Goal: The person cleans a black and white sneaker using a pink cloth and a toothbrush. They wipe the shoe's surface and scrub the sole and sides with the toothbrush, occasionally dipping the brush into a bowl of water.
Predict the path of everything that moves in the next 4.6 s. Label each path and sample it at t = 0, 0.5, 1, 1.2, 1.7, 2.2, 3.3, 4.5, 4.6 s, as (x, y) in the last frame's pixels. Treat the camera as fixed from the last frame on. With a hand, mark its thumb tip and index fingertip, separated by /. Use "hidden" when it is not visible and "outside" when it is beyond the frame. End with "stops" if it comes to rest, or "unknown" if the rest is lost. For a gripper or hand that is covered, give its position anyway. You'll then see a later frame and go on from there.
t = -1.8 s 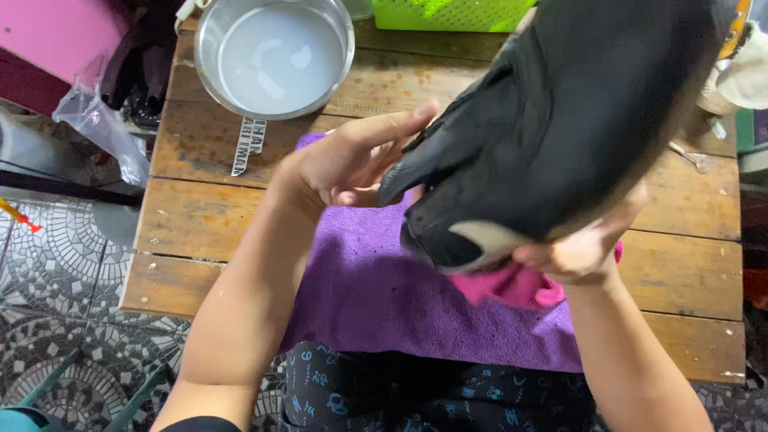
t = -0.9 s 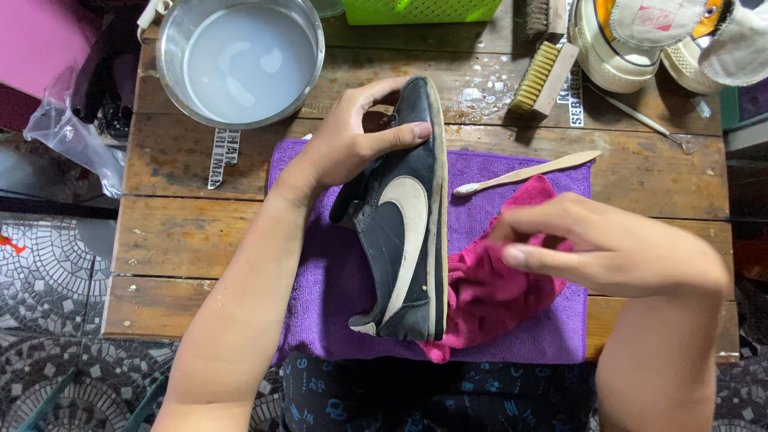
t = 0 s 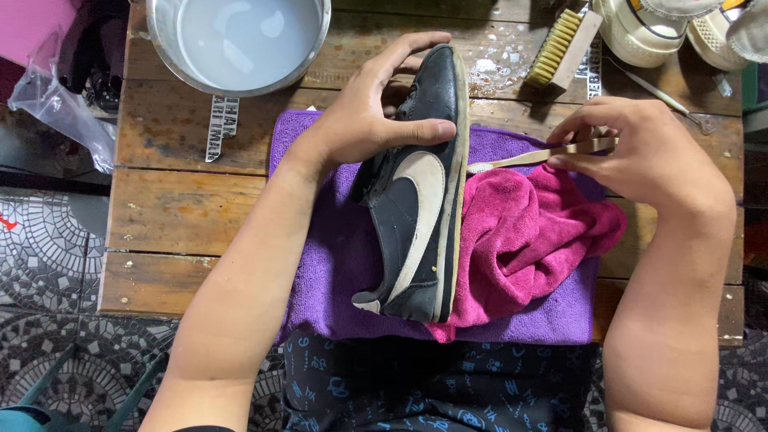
wooden toothbrush: (542, 155) (546, 169) (462, 324) (464, 311) (480, 389) (377, 44) (325, 36) (327, 62) (319, 29)
left hand: (450, 134)/(451, 42) (442, 127)/(444, 35) (444, 127)/(446, 40) (445, 127)/(447, 41) (443, 124)/(444, 37) (444, 122)/(440, 34) (442, 127)/(435, 77) (442, 126)/(436, 83) (439, 125)/(431, 90)
right hand: (553, 161)/(555, 148) (561, 172)/(555, 163) (419, 283)/(414, 268) (420, 276)/(418, 261) (474, 417)/(441, 387) (426, 64)/(402, 48) (371, 44)/(374, 57) (367, 57)/(359, 69) (383, 47)/(388, 73)

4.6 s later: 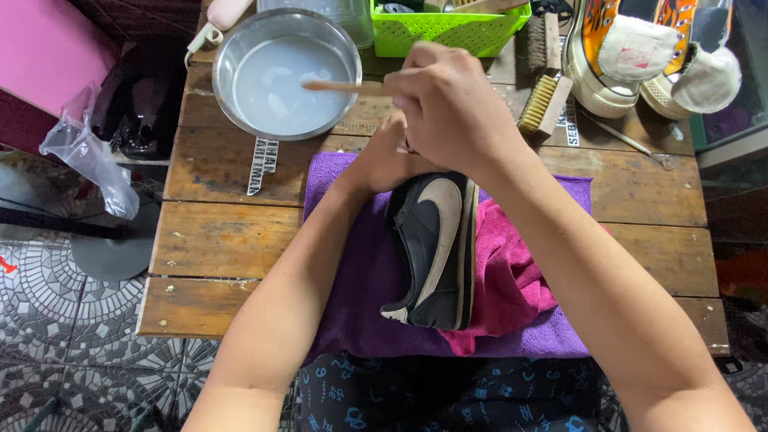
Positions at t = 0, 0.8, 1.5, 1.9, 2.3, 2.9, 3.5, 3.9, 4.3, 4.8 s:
black and white sneaker: (436, 218) (424, 197) (430, 195) (434, 191) (435, 193) stops
wooden toothbrush: (366, 89) (580, 93) (500, 241) (489, 252) (495, 241) (495, 251) (486, 261) (487, 251) (487, 256) (493, 250)
left hand: (452, 163)/(442, 136) (443, 147)/(432, 74) (453, 146)/(442, 85) (457, 145)/(456, 104) (459, 145)/(459, 110) (458, 145)/(458, 109) (457, 144)/(456, 100) (459, 146)/(458, 96) (456, 146)/(446, 85) (459, 147)/(454, 78)
right hand: (411, 102)/(414, 121) (597, 88)/(591, 132) (477, 218)/(521, 218) (479, 208)/(512, 225) (506, 185)/(543, 215) (503, 201)/(541, 230) (502, 199)/(534, 229) (502, 192)/(532, 224) (494, 195)/(529, 220) (504, 185)/(535, 215)

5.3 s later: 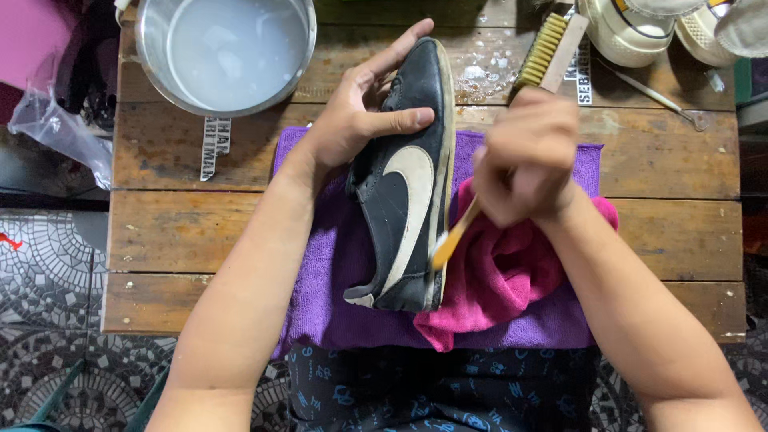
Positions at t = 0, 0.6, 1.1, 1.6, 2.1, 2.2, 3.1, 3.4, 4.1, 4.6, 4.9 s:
wooden toothbrush: (469, 214) (476, 189) (473, 209) (469, 237) (473, 209) (470, 220) (545, 190) (479, 206) (485, 189) (476, 218) (474, 227)
right hand: (477, 146)/(522, 181) (486, 131)/(525, 166) (483, 147)/(520, 182) (479, 159)/(520, 194) (485, 140)/(525, 176) (485, 146)/(521, 183) (537, 136)/(587, 156) (480, 148)/(515, 180) (503, 125)/(543, 169) (489, 142)/(529, 181) (485, 150)/(528, 189)

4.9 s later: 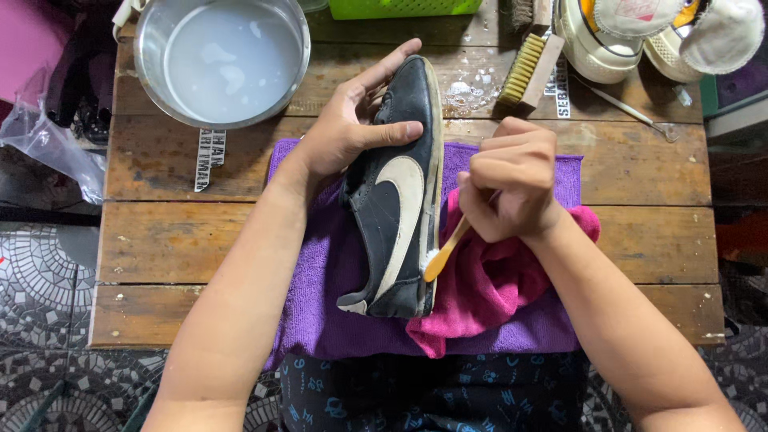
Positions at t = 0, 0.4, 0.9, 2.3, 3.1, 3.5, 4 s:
wooden toothbrush: (461, 230) (464, 196) (454, 235) (465, 195) (461, 229) (468, 207) (462, 242)
left hand: (423, 131)/(420, 44) (422, 132)/(418, 45) (423, 130)/(419, 43) (424, 132)/(421, 45) (425, 133)/(421, 45) (419, 141)/(448, 79) (432, 156)/(445, 79)
right hand: (470, 157)/(511, 194) (473, 140)/(510, 178) (464, 159)/(501, 196) (475, 138)/(515, 176) (466, 159)/(505, 194) (480, 144)/(520, 180) (474, 168)/(514, 202)

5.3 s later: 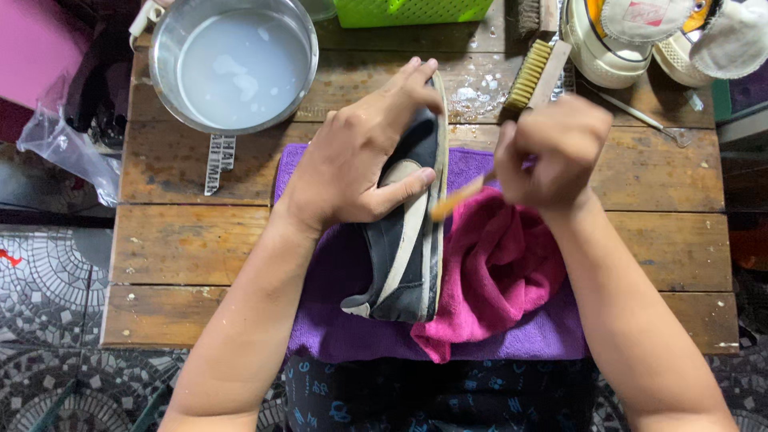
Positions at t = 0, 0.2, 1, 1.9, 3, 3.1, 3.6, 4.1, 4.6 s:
black and white sneaker: (406, 202) (407, 199) (405, 196) (409, 198) (400, 185) stops
wooden toothbrush: (480, 182) (469, 238) (481, 164) (497, 199) (463, 216) (454, 221) (466, 197) (442, 231) (471, 185)
left hand: (429, 177)/(434, 108) (419, 179)/(441, 121) (423, 178)/(441, 105) (429, 183)/(397, 74) (387, 225)/(388, 197) (390, 226)/(393, 195) (389, 229)/(396, 184) stops
right hand: (502, 129)/(537, 173) (463, 184)/(510, 197) (476, 127)/(524, 156) (497, 184)/(523, 191) (437, 231)/(497, 206) (428, 229)/(489, 209) (436, 216)/(499, 196) (416, 245)/(479, 221) (445, 203)/(496, 191)

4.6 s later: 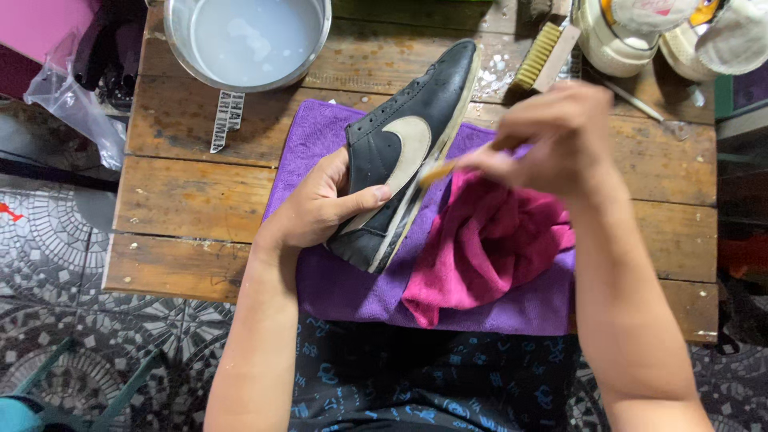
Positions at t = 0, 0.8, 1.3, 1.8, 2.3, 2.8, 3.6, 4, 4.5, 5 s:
black and white sneaker: (403, 154) (405, 154) (403, 153) (400, 154) (414, 179) (395, 179) (406, 176) stops
wooden toothbrush: (472, 157) (480, 144) (469, 164) (469, 170) (526, 212) (497, 234) (486, 255) (479, 235) (489, 210) (480, 196)
left hand: (388, 193)/(398, 151) (388, 193)/(399, 151) (388, 193)/(399, 167) (387, 192)/(395, 188) (419, 214)/(400, 225) (392, 243)/(384, 180) (414, 248)/(416, 206) (414, 248)/(415, 200) (412, 248)/(410, 185) (410, 245)/(408, 191)
right hand: (445, 173)/(495, 165) (458, 152)/(509, 152) (448, 167)/(497, 165) (456, 176)/(491, 175) (525, 222)/(517, 207) (490, 241)/(488, 219) (485, 250)/(488, 247) (480, 235)/(489, 229) (480, 219)/(484, 214) (476, 213)/(480, 209)

